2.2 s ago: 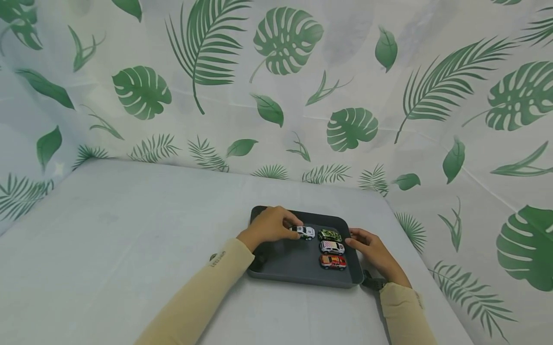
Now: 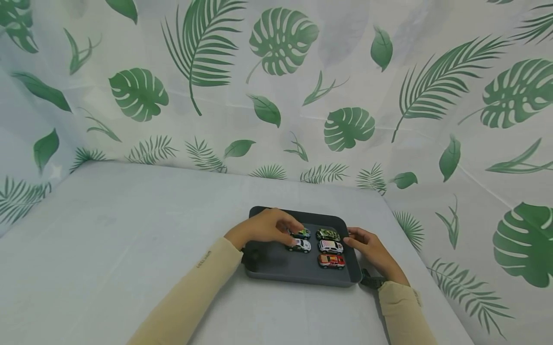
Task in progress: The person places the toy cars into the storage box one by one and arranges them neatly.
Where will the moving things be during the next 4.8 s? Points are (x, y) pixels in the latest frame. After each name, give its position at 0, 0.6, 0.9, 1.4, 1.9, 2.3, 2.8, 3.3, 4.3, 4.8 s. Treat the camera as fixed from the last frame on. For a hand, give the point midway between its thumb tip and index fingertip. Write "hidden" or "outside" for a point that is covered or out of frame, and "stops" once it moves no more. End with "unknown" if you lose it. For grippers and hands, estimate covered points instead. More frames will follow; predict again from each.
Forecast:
left hand: (307, 236) (303, 237) (300, 237) (288, 236) (272, 236) (261, 240) (251, 246) (244, 252) (232, 264) (231, 264)

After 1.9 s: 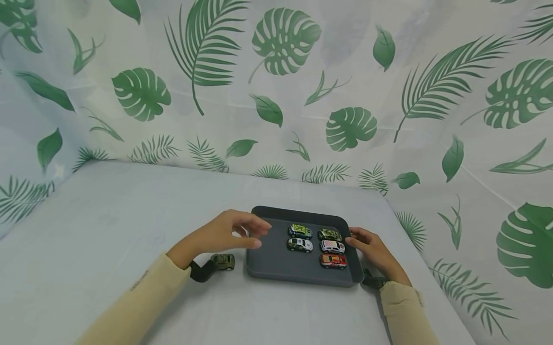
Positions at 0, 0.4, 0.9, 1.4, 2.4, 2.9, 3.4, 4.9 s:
olive green toy car: (222, 262) (222, 262) (222, 262) (222, 262) (220, 261) (220, 261) (222, 249) (248, 237)
left hand: (274, 236) (263, 240) (253, 246) (246, 251) (234, 263) (233, 264) (236, 251) (261, 239)

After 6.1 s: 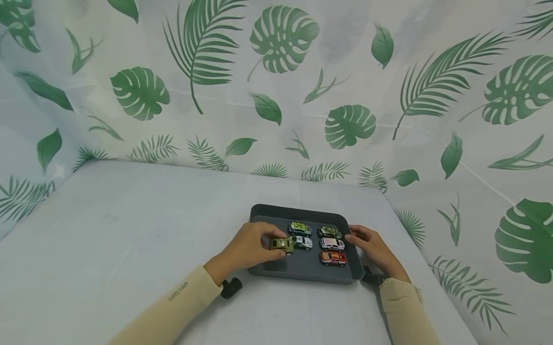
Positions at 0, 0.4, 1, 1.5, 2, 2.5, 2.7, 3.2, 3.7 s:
olive green toy car: (282, 245) (289, 249) (297, 253) (301, 252) (302, 252) (301, 255) stops
left hand: (295, 246) (302, 249) (310, 253) (316, 253) (318, 253) (315, 254) (314, 254) (314, 256) (299, 231)

